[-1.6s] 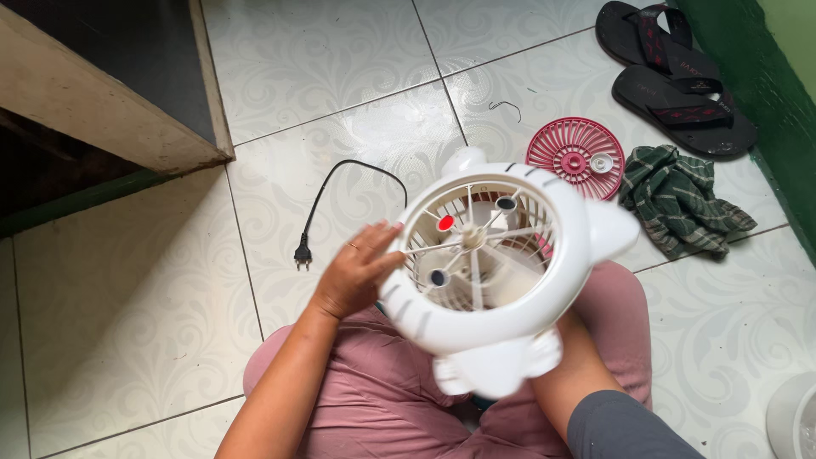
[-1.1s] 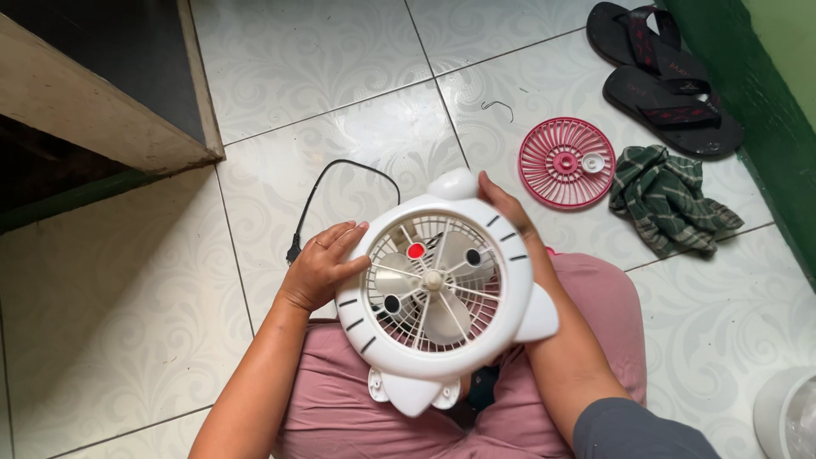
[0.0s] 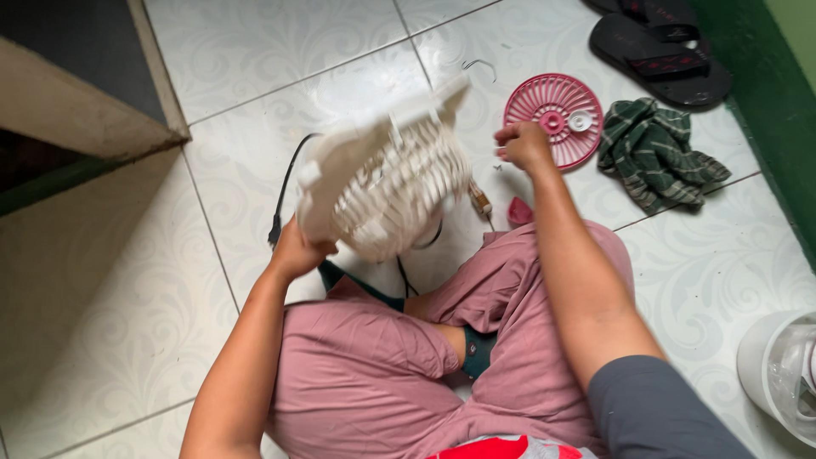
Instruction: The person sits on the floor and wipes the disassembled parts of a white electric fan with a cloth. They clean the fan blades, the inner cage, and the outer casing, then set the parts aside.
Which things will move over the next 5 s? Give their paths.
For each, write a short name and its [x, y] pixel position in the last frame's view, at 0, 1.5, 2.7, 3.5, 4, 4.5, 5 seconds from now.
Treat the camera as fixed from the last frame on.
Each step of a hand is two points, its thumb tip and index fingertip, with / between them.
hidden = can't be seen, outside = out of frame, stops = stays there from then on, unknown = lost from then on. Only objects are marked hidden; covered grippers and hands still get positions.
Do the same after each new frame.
white fan body with cage and blades: [386, 181] [344, 126] [340, 124] [326, 118] [320, 121] [343, 130] [338, 143]
white cat-shaped front fan cover: [372, 143] [266, 118] [261, 125] [237, 136] [213, 150] [256, 147] [262, 145]
left hand: [334, 247]/[323, 205] [324, 220]/[320, 193] [329, 220]/[324, 194] [280, 202]/[314, 183] [267, 219]/[313, 190] [316, 214]/[318, 186] [315, 219]/[303, 188]
right hand: [504, 147]/[497, 136] [383, 274]/[385, 273] [512, 157]/[513, 150] [387, 204]/[411, 144] [383, 228]/[405, 180] [396, 216]/[421, 162] [385, 223]/[411, 173]

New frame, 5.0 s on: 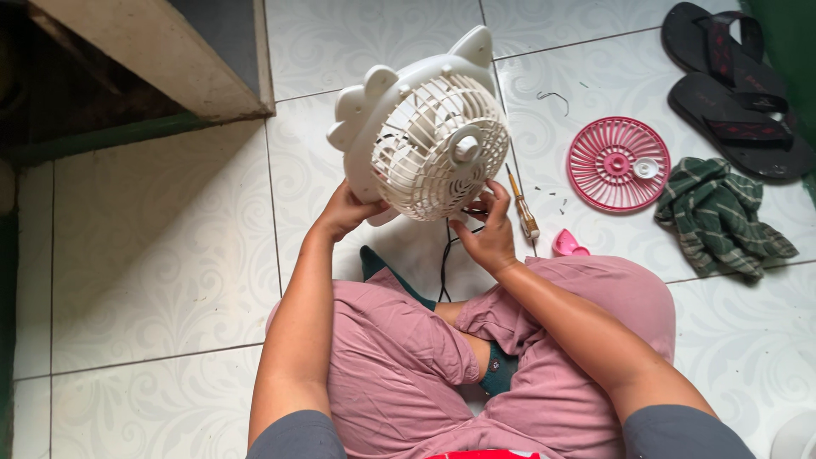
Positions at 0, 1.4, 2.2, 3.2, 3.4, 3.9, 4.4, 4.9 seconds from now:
white fan body with cage and blades: [426, 140] [467, 156] [460, 174] [444, 170] [443, 174] [445, 172] [386, 180] [385, 177]
white cat-shaped front fan cover: [360, 128] [436, 138] [453, 170] [430, 169] [442, 159] [545, 95] [574, 91] [517, 82]
left hand: [387, 205]/[381, 175] [426, 215]/[402, 177] [391, 174]/[385, 160] [372, 191]/[383, 191] [377, 187]/[384, 192] [370, 193]/[373, 202] [316, 213]/[308, 229] [363, 189]/[332, 164]
right hand: [450, 223]/[488, 181] [506, 179]/[501, 170] [507, 180]/[507, 172] [418, 228]/[431, 200] [438, 212]/[452, 183] [597, 154]/[596, 128] [646, 136]/[621, 124] [567, 113]/[551, 111]

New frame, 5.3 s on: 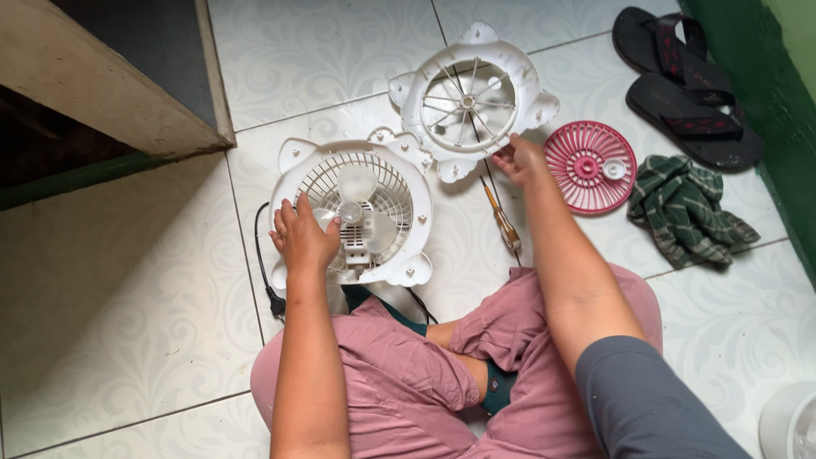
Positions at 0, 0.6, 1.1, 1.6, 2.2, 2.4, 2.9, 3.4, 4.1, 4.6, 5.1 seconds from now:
white fan body with cage and blades: [352, 212] [367, 202] [358, 218] [358, 218] [365, 214] [363, 216] [354, 222] [356, 220] [357, 225] [364, 230] [372, 224]
green plaid cloth: [683, 210] [704, 211] [760, 197] [680, 203] [370, 271] [372, 270] [413, 269] [362, 271] [360, 264] [375, 226] [345, 241]
left hand: [338, 223]/[301, 195] [343, 213]/[304, 182] [318, 200]/[268, 149] [294, 212]/[262, 195] [313, 247]/[309, 233] [307, 241]/[308, 228] [293, 243]/[300, 237] [292, 232]/[298, 233] [282, 224]/[298, 231] [312, 235]/[307, 219] [312, 238]/[308, 214]
right hand: [507, 127]/[497, 133] [643, 225]/[691, 198] [785, 180]/[787, 167] [711, 166]/[692, 159] [369, 265]/[358, 230] [339, 292]/[316, 263] [400, 240]/[397, 220] [332, 287]/[320, 265] [311, 282]/[298, 260] [374, 190]/[366, 187] [332, 243]/[313, 226]

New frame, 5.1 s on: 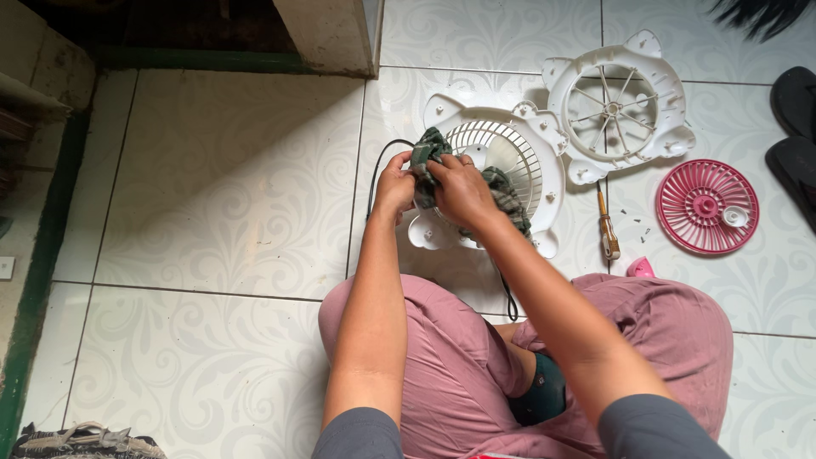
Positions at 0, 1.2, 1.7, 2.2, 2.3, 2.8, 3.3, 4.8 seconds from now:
green plaid cloth: [462, 182] [478, 220] [492, 225] [489, 227] [505, 226] [486, 214] [493, 213] [529, 178]
left hand: [414, 175]/[417, 153] [417, 164]/[416, 150] [401, 155]/[407, 149] [400, 158]/[407, 152] [401, 159]/[407, 155] [408, 161]/[408, 148] [410, 168]/[398, 158] [471, 205]/[449, 175]
right hand: [443, 183]/[432, 160] [454, 194]/[457, 191] [480, 239]/[477, 233] [440, 236]/[424, 222] [469, 245]/[468, 240] [427, 234]/[408, 227] [444, 223]/[428, 213] [493, 182]/[486, 151]

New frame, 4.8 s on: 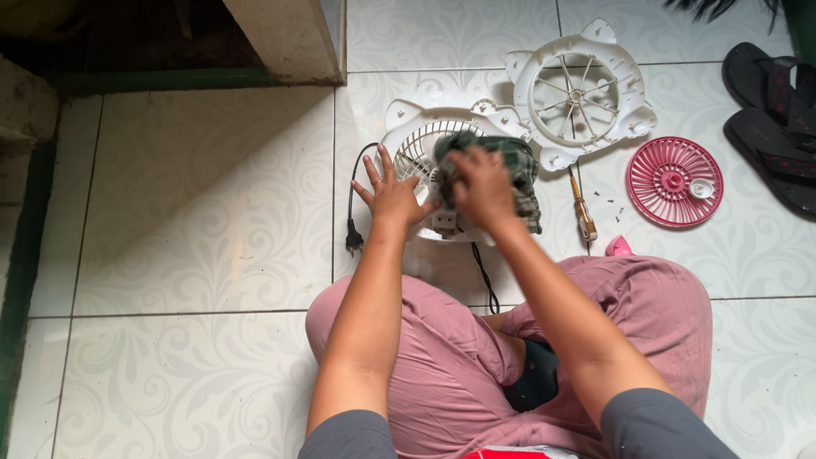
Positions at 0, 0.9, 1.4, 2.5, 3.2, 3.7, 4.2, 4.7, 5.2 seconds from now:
white fan body with cage and blades: [453, 175] [452, 180] [449, 177] [453, 194] [459, 193] [455, 195] [469, 195] [509, 191] [503, 196]
green plaid cloth: [495, 176] [485, 198] [474, 166] [498, 169] [485, 189] [486, 167] [479, 190] [527, 201] [540, 205]
left hand: [442, 208]/[419, 179] [402, 208]/[404, 196] [410, 207]/[406, 202] [436, 202]/[431, 183] [436, 197]/[430, 182] [432, 208]/[427, 165] [419, 203]/[398, 185] [472, 175]/[462, 167] [453, 178]/[449, 168]
right hand: [460, 182]/[450, 153] [427, 222]/[423, 206] [442, 168]/[442, 135] [484, 188]/[476, 158] [459, 201]/[459, 173] [458, 180]/[464, 145] [468, 213]/[458, 184] [514, 194]/[519, 185] [535, 185]/[538, 168]

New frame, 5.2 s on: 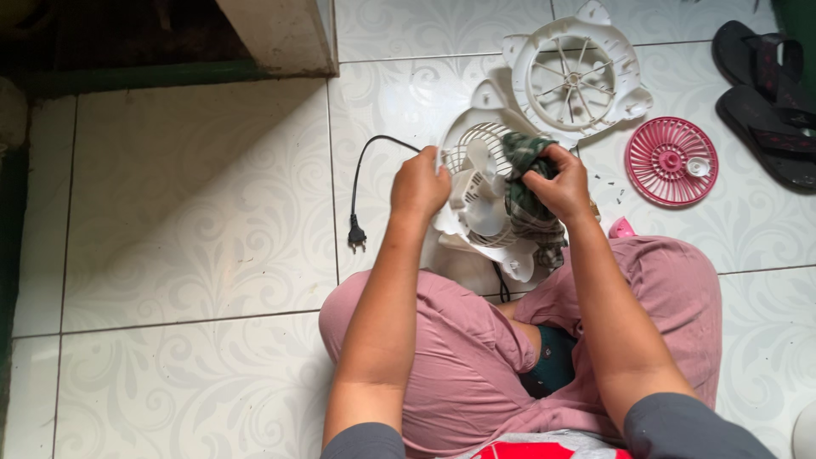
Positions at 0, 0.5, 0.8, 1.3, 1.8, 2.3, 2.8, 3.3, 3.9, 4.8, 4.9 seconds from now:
white fan body with cage and blades: [495, 184] [478, 182] [480, 180] [483, 183] [491, 183] [495, 191] [492, 188] [472, 184] stops
green plaid cloth: [532, 191] [494, 189] [489, 194] [499, 182] [497, 230] [507, 236] [501, 232] [529, 212] [506, 237] [527, 232] [545, 196]
left hand: [443, 167]/[439, 156] [418, 167]/[410, 152] [428, 169]/[420, 156] [426, 169]/[420, 156] [433, 169]/[428, 157] [438, 174]/[435, 159] [435, 170]/[432, 158] [411, 170]/[398, 151] [440, 181]/[450, 178] [468, 215]/[455, 170] [458, 201]/[462, 170]
right hand: [526, 171]/[528, 154] [485, 204]/[480, 178] [468, 190]/[483, 164] [487, 200]/[473, 180] [473, 217]/[469, 200] [456, 223]/[466, 210] [457, 222]/[461, 208] [551, 160]/[532, 170] [505, 236]/[510, 200] [531, 215]/[528, 191] [555, 178]/[561, 146]

